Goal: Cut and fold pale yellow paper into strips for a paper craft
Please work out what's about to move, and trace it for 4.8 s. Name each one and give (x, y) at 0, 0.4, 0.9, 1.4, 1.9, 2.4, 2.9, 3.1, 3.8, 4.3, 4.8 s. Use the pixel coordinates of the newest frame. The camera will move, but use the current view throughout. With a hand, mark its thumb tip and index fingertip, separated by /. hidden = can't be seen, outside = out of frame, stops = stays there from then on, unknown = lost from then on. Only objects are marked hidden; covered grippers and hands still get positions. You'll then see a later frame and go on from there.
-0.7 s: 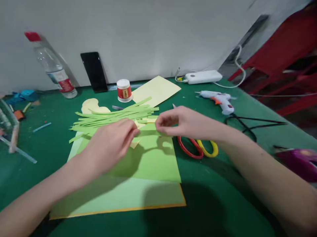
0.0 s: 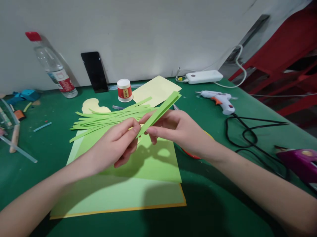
bunch of wide green paper strips: (145, 128) (137, 140) (145, 150) (151, 151) (167, 156) (166, 175) (186, 168) (186, 173) (177, 177) (180, 181) (185, 174)
left hand: (144, 126)/(135, 142) (136, 121)/(138, 138) (144, 131)/(133, 145) (151, 144)/(154, 147) (167, 232)/(150, 225) (141, 134)/(141, 146) (153, 159)/(153, 175) (151, 155)/(151, 177) (148, 149)/(144, 164) (152, 151)/(152, 166) (153, 151)/(150, 162)
right hand: (146, 134)/(139, 128) (146, 131)/(137, 124) (146, 125)/(150, 132) (145, 123)/(156, 130) (162, 100)/(169, 105) (147, 147)/(158, 150) (147, 141)/(162, 154) (148, 140)/(164, 156) (146, 139)/(160, 152) (150, 140)/(163, 155) (147, 134)/(157, 150)

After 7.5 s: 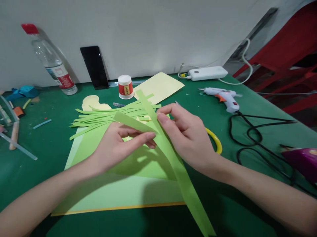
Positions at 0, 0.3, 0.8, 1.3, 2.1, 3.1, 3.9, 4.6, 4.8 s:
bunch of wide green paper strips: (171, 155) (161, 145) (157, 135) (160, 135) (152, 131) (153, 127) (153, 126) (153, 125) (151, 130)
left hand: (154, 135)/(156, 146) (158, 145)/(161, 150) (155, 137)/(158, 142) (154, 136)/(150, 150) (158, 144)/(151, 160) (156, 135)/(152, 159) (154, 134)/(152, 152) (154, 134)/(153, 152) (158, 141)/(155, 156)
right hand: (157, 117)/(160, 127) (153, 123)/(158, 130) (156, 120)/(159, 128) (157, 119)/(160, 125) (150, 122)/(167, 139) (155, 122)/(168, 138) (155, 120)/(161, 136) (156, 119)/(161, 132) (152, 123)/(157, 133)

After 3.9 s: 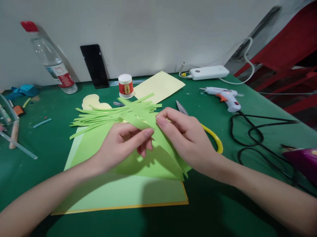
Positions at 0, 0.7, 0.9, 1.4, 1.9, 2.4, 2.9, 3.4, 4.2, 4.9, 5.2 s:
bunch of wide green paper strips: (154, 125) (154, 125) (152, 130) (152, 126) (150, 126) (149, 127) (152, 124) (148, 121) (141, 113) (145, 112) (152, 119)
left hand: (155, 134)/(153, 152) (155, 134)/(153, 152) (159, 141)/(155, 156) (152, 133)/(150, 150) (160, 143)/(156, 162) (161, 147)/(159, 164) (158, 142)/(157, 160) (160, 145)/(159, 164) (157, 141)/(154, 160) (159, 141)/(162, 159) (158, 137)/(160, 155)
right hand: (156, 120)/(162, 135) (157, 119)/(162, 132) (153, 123)/(157, 132) (153, 121)/(157, 131) (154, 121)/(156, 129) (153, 121)/(157, 130) (157, 117)/(159, 126) (156, 119)/(159, 130) (152, 123)/(157, 134) (155, 121)/(161, 134) (163, 113)/(166, 128)

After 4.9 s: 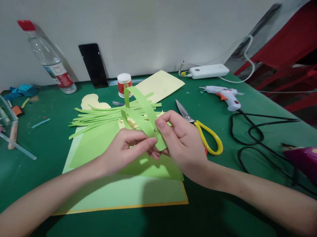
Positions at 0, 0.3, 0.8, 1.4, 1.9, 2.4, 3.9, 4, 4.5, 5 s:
bunch of wide green paper strips: (144, 112) (150, 119) (138, 120) (135, 119) (140, 111) (142, 112) (144, 112) (144, 115) (145, 120) (140, 117)
left hand: (158, 141)/(161, 159) (157, 137)/(159, 155) (159, 141)/(163, 153) (149, 139)/(162, 145) (153, 142)/(158, 160) (156, 146)/(163, 167) (154, 149)/(156, 150) (153, 146)/(158, 152) (155, 147)/(164, 160) (143, 131)/(137, 152)
right hand: (154, 121)/(160, 134) (162, 113)/(165, 128) (152, 119)/(153, 123) (146, 126)/(153, 137) (148, 139)/(161, 150) (151, 144)/(170, 156) (154, 144)/(169, 153) (154, 146)/(171, 154) (154, 146)/(167, 157) (142, 142)/(165, 154)

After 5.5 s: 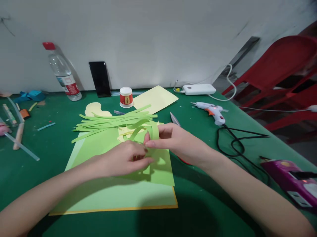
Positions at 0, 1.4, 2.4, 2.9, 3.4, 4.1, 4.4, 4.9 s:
bunch of wide green paper strips: (148, 126) (125, 123) (124, 118) (120, 123) stops
pale yellow paper sheet: (156, 99) (156, 99) (167, 86) (172, 81) (160, 108) (151, 127) (161, 183) (156, 177)
right hand: (146, 145)/(142, 142) (171, 130)/(168, 122) unknown

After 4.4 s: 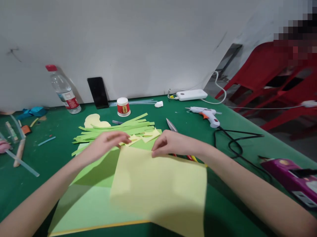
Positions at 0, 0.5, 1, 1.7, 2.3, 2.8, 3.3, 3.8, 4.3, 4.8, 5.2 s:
pale yellow paper sheet: (159, 191) (154, 185) (135, 163) (138, 170) (138, 183) (145, 175) (144, 178) (145, 183) (149, 167) (153, 182) (140, 166)
left hand: (123, 135)/(129, 138) (139, 157)/(140, 164) (121, 143)/(121, 147) (127, 146)/(131, 143) (135, 156)/(137, 162) (118, 143)/(120, 146) (134, 150)/(137, 149) (133, 155)/(136, 158) (123, 137)/(124, 137) (137, 162)/(140, 168) (127, 151)/(130, 153)
right hand: (154, 156)/(157, 159) (145, 155)/(141, 161) (163, 135)/(161, 138) (152, 146)/(150, 151) (146, 157)/(145, 162) (154, 149)/(154, 157) (152, 153)/(151, 158) (150, 155)/(148, 160) (157, 144)/(156, 149) (146, 159)/(144, 163) (159, 143)/(158, 148)

